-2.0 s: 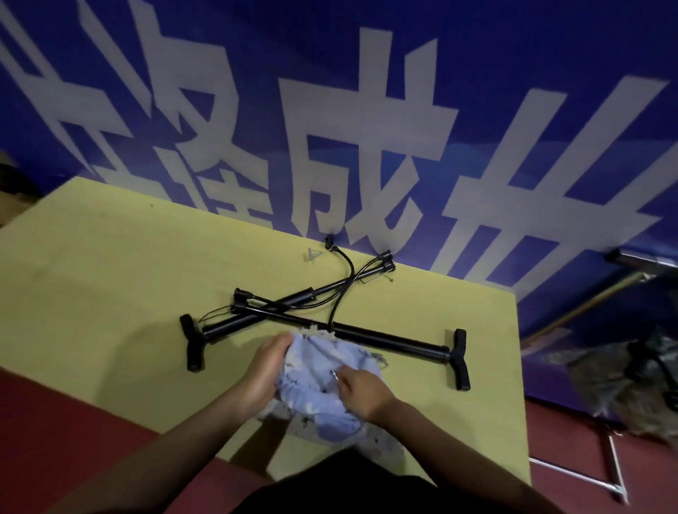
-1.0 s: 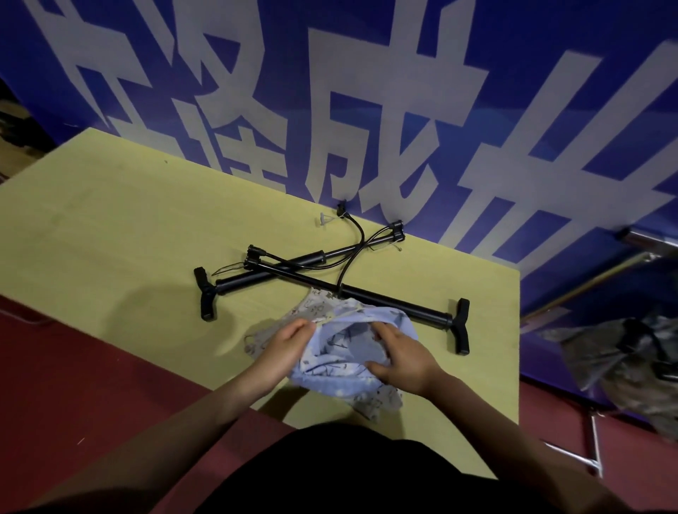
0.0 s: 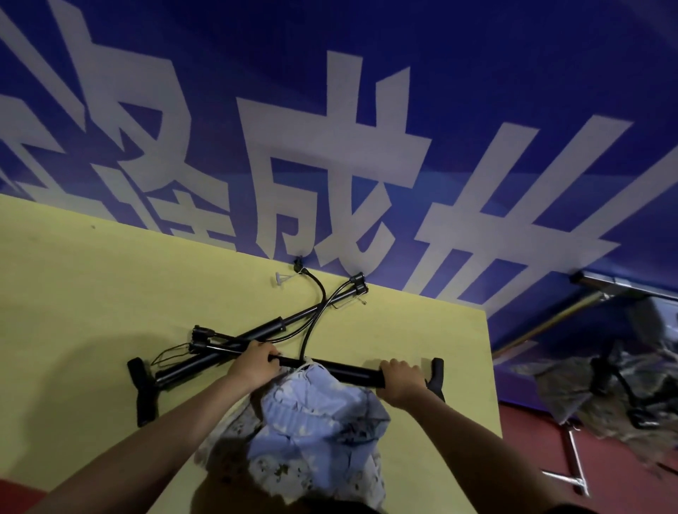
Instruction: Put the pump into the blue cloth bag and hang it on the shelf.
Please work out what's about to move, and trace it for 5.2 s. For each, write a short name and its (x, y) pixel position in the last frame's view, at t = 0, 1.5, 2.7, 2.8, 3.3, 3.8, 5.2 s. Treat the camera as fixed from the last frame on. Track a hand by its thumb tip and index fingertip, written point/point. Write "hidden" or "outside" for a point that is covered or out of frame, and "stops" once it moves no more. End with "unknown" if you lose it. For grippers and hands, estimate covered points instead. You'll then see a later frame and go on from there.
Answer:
black hand pump: (334, 370) (341, 366) (347, 369) (349, 372) (336, 358) (307, 335) (260, 368)
left hand: (276, 358)/(276, 351) (204, 241)/(227, 257) (277, 275)/(291, 286) (283, 279)/(299, 291) (273, 286)/(303, 294) (270, 281)/(298, 294) (210, 309)/(230, 311)
right hand: (379, 386)/(384, 373) (378, 406)/(395, 423) (359, 390)/(374, 405) (355, 386)/(369, 401) (343, 359)/(348, 384) (353, 328)/(358, 330) (305, 381)/(283, 370)

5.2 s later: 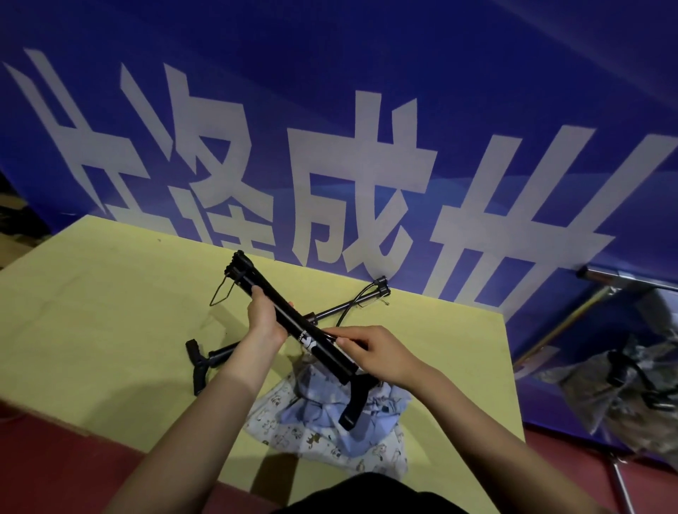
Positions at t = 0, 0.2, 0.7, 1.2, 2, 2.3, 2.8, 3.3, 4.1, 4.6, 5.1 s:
black hand pump: (301, 331) (299, 332) (291, 318) (300, 306) (330, 300) (340, 313) (379, 340) (395, 353) (423, 353) (415, 357) (426, 369)
left hand: (261, 286)/(275, 294) (260, 282)/(280, 290) (243, 274)/(265, 282) (253, 264)/(266, 268) (297, 261)/(309, 273) (311, 280)/(301, 291) (347, 303)/(355, 309) (324, 329)/(320, 337) (372, 290)/(383, 300) (371, 296)/(372, 308) (370, 301)/(382, 310)
right hand: (338, 337)/(320, 329) (350, 345)/(328, 336) (364, 355)/(349, 345) (364, 341)/(372, 355) (397, 327)/(403, 345) (414, 336)/(436, 316) (398, 341)/(405, 364) (412, 356)/(423, 380) (445, 364)/(439, 372) (422, 370)/(419, 353) (410, 354)/(406, 338)

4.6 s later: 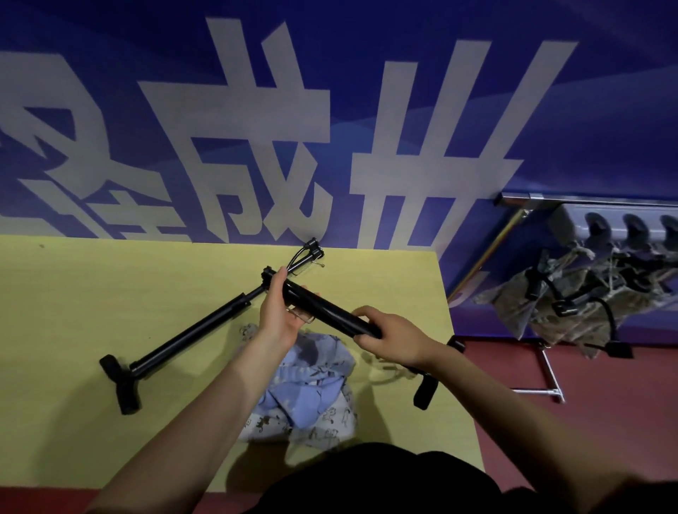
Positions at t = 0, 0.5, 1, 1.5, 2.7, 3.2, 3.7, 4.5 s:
black hand pump: (345, 322) (357, 332) (359, 350) (366, 379) (363, 327) (309, 312) (321, 308) (288, 337)
blue cloth drawstring bag: (305, 378) (305, 378) (296, 376) (284, 359) (279, 388) (293, 380) (296, 378) (296, 369)
left hand: (290, 270)/(296, 280) (287, 276)/(305, 281) (266, 353)/(266, 357) (290, 318)/(295, 314) (286, 322)/(289, 320) (284, 313)/(285, 322) (287, 321)/(276, 345) (262, 299)/(268, 310)
right hand: (352, 335)/(349, 318) (338, 322)/(335, 305) (339, 352)/(339, 334) (327, 373)/(325, 359) (296, 367)/(286, 342) (301, 325)/(308, 301) (349, 250)/(359, 239) (268, 311)/(283, 252)

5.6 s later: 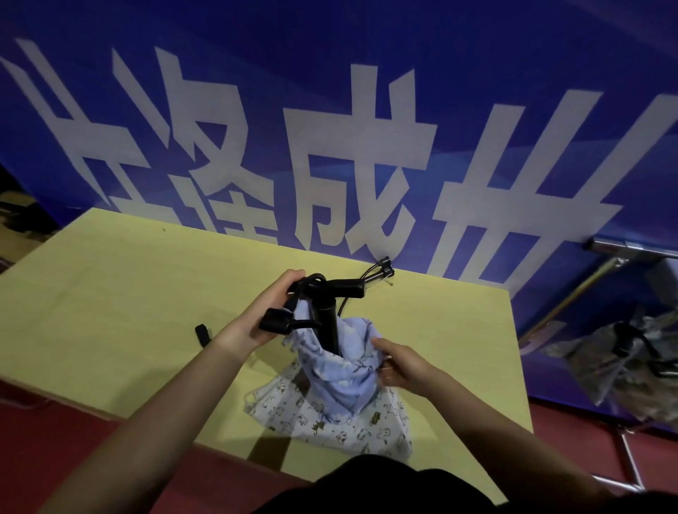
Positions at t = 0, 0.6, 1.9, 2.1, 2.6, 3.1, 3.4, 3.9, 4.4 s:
black hand pump: (327, 326) (341, 310) (387, 311) (371, 301) (359, 307) (359, 305) (351, 286) (353, 274) (353, 273)
blue cloth drawstring bag: (339, 373) (355, 346) (368, 366) (356, 363) (356, 366) (359, 368) (350, 349) (363, 318) (342, 332)
left hand: (307, 276)/(312, 289) (307, 259)/(315, 272) (318, 265)/(318, 274) (337, 250)/(353, 240) (338, 277)/(346, 277) (340, 284)/(349, 281) (326, 267)/(333, 272) (333, 251)/(339, 257) (340, 252)/(339, 262)
right hand: (366, 341)/(373, 357) (367, 279)/(374, 296) (398, 267)/(392, 281) (381, 268)/(373, 284) (377, 325)/(381, 313) (402, 320)/(401, 329) (416, 292)/(418, 309) (407, 247)/(409, 258) (398, 222)/(397, 229)

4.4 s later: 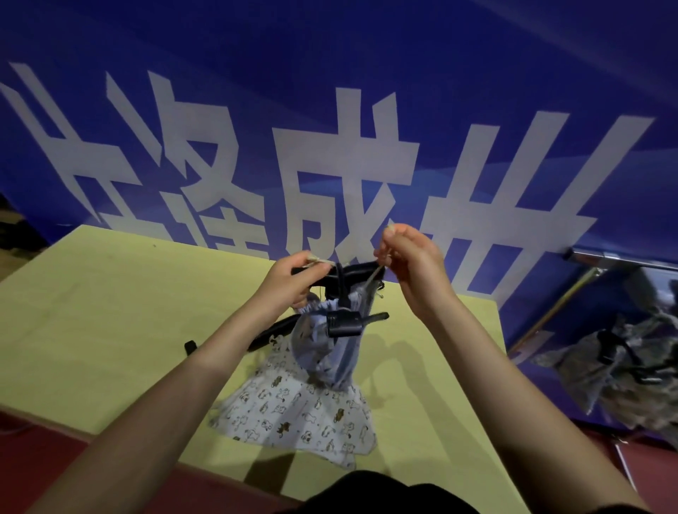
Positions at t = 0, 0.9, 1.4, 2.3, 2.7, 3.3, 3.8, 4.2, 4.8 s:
black hand pump: (339, 286) (340, 306) (331, 288) (375, 279) (436, 312) outside outside outside outside
blue cloth drawstring bag: (328, 344) (310, 344) (313, 334) (356, 322) (447, 338) outside outside outside outside
left hand: (326, 266)/(325, 275) (289, 244)/(304, 257) (296, 224)/(315, 237) (367, 219)/(391, 220) (456, 260)/(472, 256) outside outside outside outside
right hand: (381, 235)/(380, 242) (347, 274)/(354, 292) (345, 252)/(344, 274) (377, 240)/(371, 252) (481, 239)/(470, 253) outside outside outside outside

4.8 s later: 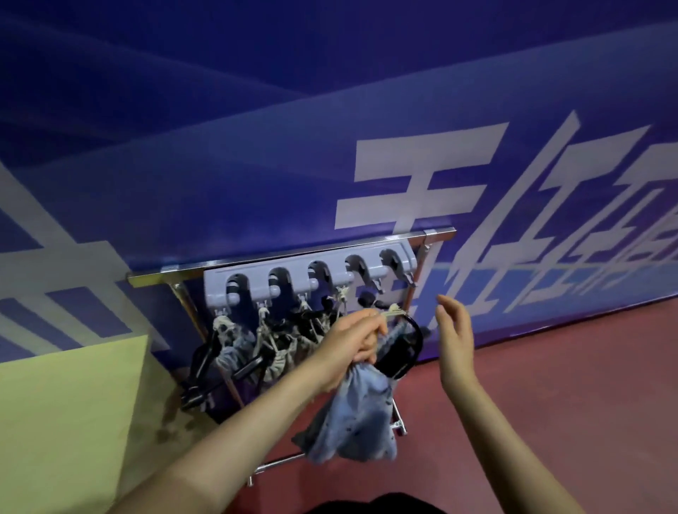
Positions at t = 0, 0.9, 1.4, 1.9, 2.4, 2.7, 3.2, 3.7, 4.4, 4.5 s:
black hand pump: (396, 352) (384, 328) (399, 333) (386, 340) (380, 347) (388, 330) (396, 322) (392, 328) (388, 324) (388, 322)
blue cloth drawstring bag: (358, 415) (380, 373) (394, 378) (353, 396) (374, 392) (387, 382) (379, 360) (388, 356) (379, 353) (377, 348)
left hand: (386, 316)/(382, 333) (366, 291)/(376, 300) (391, 291)/(399, 303) (374, 289)/(385, 304) (360, 286)/(365, 308) (372, 290)/(367, 303) (378, 289)/(366, 306) (372, 288)/(363, 294) (373, 291)/(366, 290) (367, 289)/(368, 285)
right hand: (433, 308)/(431, 300) (384, 315)/(389, 317) (382, 320)/(375, 314) (376, 314)/(369, 307) (375, 313)/(380, 324) (387, 300)/(395, 311) (388, 281)/(389, 289) (378, 283)/(382, 291) (384, 291)/(376, 292) (391, 289)/(382, 286)

